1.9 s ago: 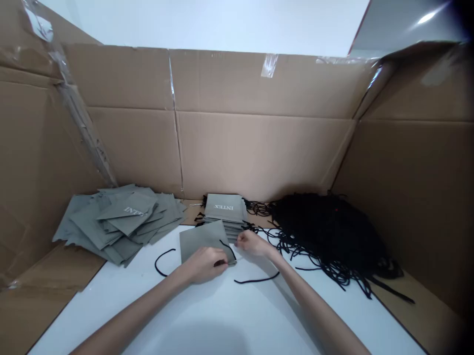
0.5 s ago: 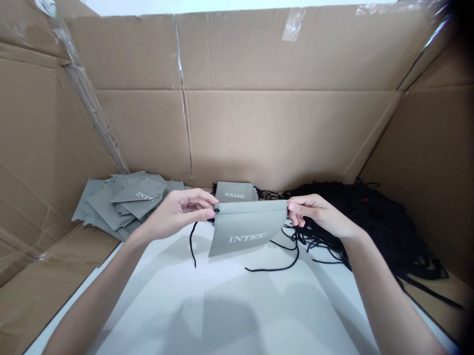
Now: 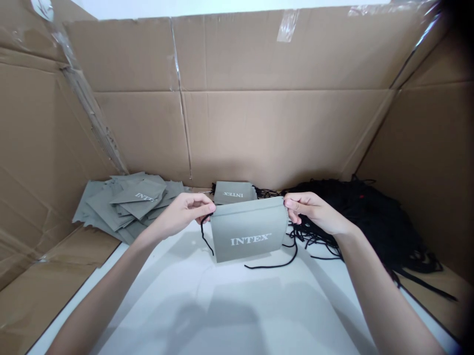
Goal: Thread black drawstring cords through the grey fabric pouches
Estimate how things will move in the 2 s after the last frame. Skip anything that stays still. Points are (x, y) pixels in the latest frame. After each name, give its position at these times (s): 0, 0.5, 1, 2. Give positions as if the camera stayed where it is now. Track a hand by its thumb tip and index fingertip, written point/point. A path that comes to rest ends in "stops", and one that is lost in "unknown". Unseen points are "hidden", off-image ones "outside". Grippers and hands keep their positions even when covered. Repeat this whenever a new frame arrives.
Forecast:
grey INTEX fabric pouch: (249, 230) (234, 227) (229, 219) (242, 235)
black drawstring cord: (204, 232) (182, 225) (187, 214) (206, 245)
thin metal threading needle: (286, 200) (282, 202) (285, 200) (242, 215)
left hand: (218, 205)/(214, 215) (205, 196)/(198, 206) (200, 190)/(195, 201) (232, 216)/(229, 218)
right hand: (283, 202)/(293, 218) (295, 202)/(292, 212) (305, 202)/(299, 211) (255, 223)/(250, 197)

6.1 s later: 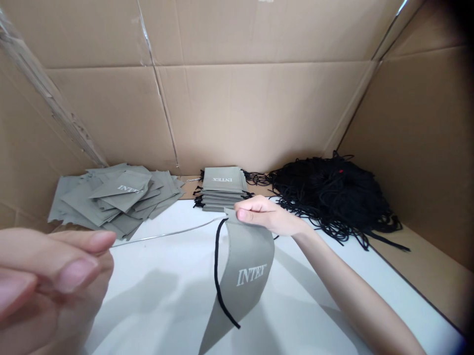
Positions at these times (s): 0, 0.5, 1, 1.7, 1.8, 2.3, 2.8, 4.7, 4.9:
grey INTEX fabric pouch: (243, 271) (238, 269) (244, 252) (254, 250) (258, 250) (259, 249) (242, 198) (366, 233) (360, 235)
black drawstring cord: (217, 271) (207, 267) (203, 247) (216, 228) (211, 230) (218, 228) (257, 243) hidden hidden
thin metal threading needle: hidden (205, 199) (219, 207) (223, 209) (226, 207) (229, 199) (268, 153) (326, 172) (310, 184)
right hand: (235, 214)/(256, 222) (237, 213)/(257, 221) (232, 216)/(253, 223) (237, 213)/(259, 221) (238, 211)/(258, 220) (246, 209)/(264, 215) (261, 166)/(263, 178) (353, 180)/(351, 194) (338, 189)/(336, 202)

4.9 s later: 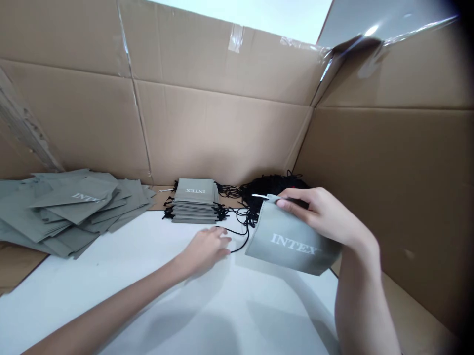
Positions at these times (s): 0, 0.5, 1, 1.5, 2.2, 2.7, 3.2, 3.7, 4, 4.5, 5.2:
grey INTEX fabric pouch: (293, 239) (266, 246) (252, 276) (256, 279) (250, 272) (249, 272) (249, 268) (254, 260) (253, 262) (249, 267) (240, 255)
black drawstring cord: hidden (228, 221) (209, 245) (211, 246) (211, 237) (212, 237) (213, 235) (219, 225) (218, 228) (215, 232) (211, 230)
black drawstring cord: (241, 247) (205, 202) (206, 206) (213, 213) (213, 219) (214, 220) (205, 233) (210, 220) (211, 226) (206, 232) (201, 233)
thin metal threading needle: (261, 196) (236, 208) (215, 229) (219, 226) (219, 222) (219, 221) (220, 219) (225, 209) (223, 211) (218, 219) (214, 217)
left hand: (228, 244)/(229, 245) (201, 201)/(204, 202) (208, 212)/(206, 184) (208, 221)/(219, 194) (207, 223)/(220, 195) (208, 225)/(223, 201) (213, 223)/(215, 191) (204, 226)/(212, 198) (206, 215)/(211, 201) (213, 216)/(216, 216) (209, 213)/(202, 227)
right hand: (278, 201)/(279, 212) (249, 210)/(260, 223) (225, 231)/(243, 241) (229, 230)/(244, 239) (228, 229)/(240, 237) (228, 230)/(240, 237) (231, 225)/(242, 234) (239, 220)/(251, 226) (236, 220)/(247, 228) (230, 226)/(242, 234) (225, 225)/(235, 235)

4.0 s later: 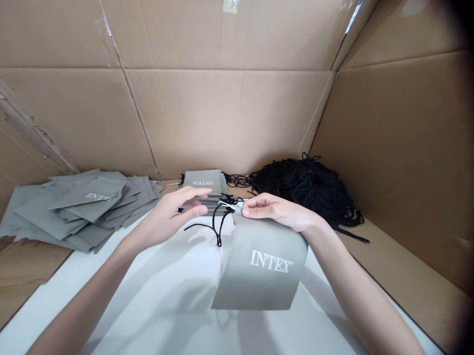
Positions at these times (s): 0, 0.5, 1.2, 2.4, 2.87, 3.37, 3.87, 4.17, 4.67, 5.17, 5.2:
grey INTEX fabric pouch: (262, 259) (259, 266) (250, 252) (213, 211) (210, 208) (180, 194) (179, 197) (227, 227) (237, 241) (243, 241) (243, 241)
black drawstring cord: (222, 223) (217, 228) (213, 225) (230, 225) (234, 214) (197, 218) (193, 216) (172, 248) (189, 234) (206, 221) (206, 221)
black drawstring cord: (213, 222) (209, 229) (204, 230) (170, 212) (187, 203) (204, 193) (220, 183) hidden hidden hidden hidden
thin metal threading needle: (227, 205) (222, 213) (217, 212) (250, 197) (265, 182) (299, 169) (331, 157) (210, 168) (209, 190) stops
left hand: (208, 210)/(213, 194) (216, 211)/(220, 211) (211, 207)/(206, 222) (180, 185)/(180, 191) (171, 178)/(172, 184) (145, 167)/(143, 173) (150, 170)/(148, 176) (201, 197)/(198, 205) (208, 208)/(208, 213) (210, 213)/(211, 210) (212, 215)/(212, 211)
right hand: (241, 215)/(254, 221) (234, 221)/(249, 228) (230, 220)/(242, 229) (256, 193)/(260, 206) (284, 181)/(301, 191) unknown

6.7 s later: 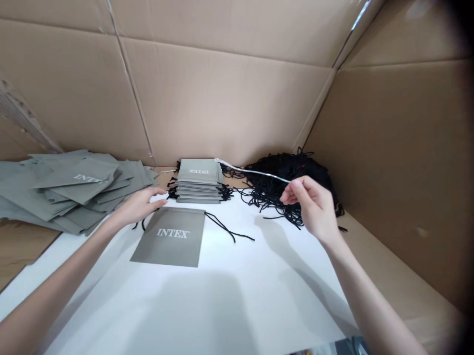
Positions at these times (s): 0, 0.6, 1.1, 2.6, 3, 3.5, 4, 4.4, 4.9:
black drawstring cord: (231, 232) (231, 232) (231, 232) (231, 232) (231, 232) (231, 232) (231, 232) (234, 222) (235, 227)
black drawstring cord: (221, 225) (212, 215) (245, 224) (227, 204) (226, 202) (221, 199) (227, 242) stops
thin metal threading needle: (253, 172) (248, 178) (243, 183) (251, 191) (250, 192) (245, 212) (243, 214) (244, 218) (246, 222)
left hand: (171, 198)/(169, 196) (231, 235)/(236, 234) (244, 222)/(249, 219) (224, 184)/(216, 179) (223, 185)/(218, 180) (220, 177)/(217, 179) (220, 187)/(222, 192) (223, 209)/(223, 215) (221, 214)/(221, 223)
right hand: (293, 180)/(288, 194) (271, 194)/(271, 203) (272, 195)/(271, 205) (281, 198)/(283, 207) (280, 199)/(283, 209) (268, 206)/(276, 219) (264, 212)/(270, 222) (260, 218)/(271, 229) (261, 223)/(271, 233)

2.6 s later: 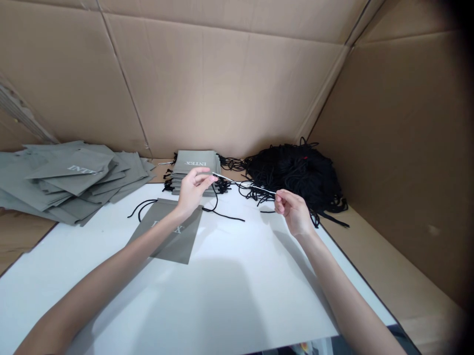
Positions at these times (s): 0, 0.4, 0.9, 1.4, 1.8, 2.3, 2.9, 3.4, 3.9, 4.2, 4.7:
grey INTEX fabric pouch: (169, 233) (169, 233) (169, 233) (169, 233) (169, 233) (169, 233) (169, 233) (169, 233) (169, 233) (169, 233) (150, 241)
black drawstring cord: (226, 217) (226, 217) (226, 217) (226, 217) (228, 216) (229, 221) (229, 220) (228, 211) (196, 230) (201, 231) (201, 234)
black drawstring cord: (216, 197) (215, 196) (208, 192) (210, 238) (210, 238) (210, 238) (210, 238) (210, 238) (210, 238) (213, 239) (210, 243)
thin metal threading needle: (246, 184) (245, 186) (240, 206) (238, 207) (239, 211) (241, 216) (242, 218) (240, 225) (236, 221) (233, 221) (236, 244)
left hand: (216, 177)/(209, 172) (215, 177)/(211, 172) (211, 170)/(210, 171) (211, 180)/(215, 185) (218, 203)/(218, 208) (216, 207)/(216, 217) (215, 210)/(216, 217) (215, 207)/(216, 210) (214, 198)/(217, 206) (212, 212)/(210, 215) (209, 213)/(210, 212)
right hand: (276, 191)/(279, 202) (276, 192)/(279, 203) (264, 200)/(272, 213) (260, 206)/(266, 217) (255, 212)/(266, 223) (256, 217)/(266, 227) (258, 225)/(263, 230) (257, 234)/(266, 241) (256, 231)/(267, 238) (251, 233)/(257, 238) (213, 225)/(214, 221)

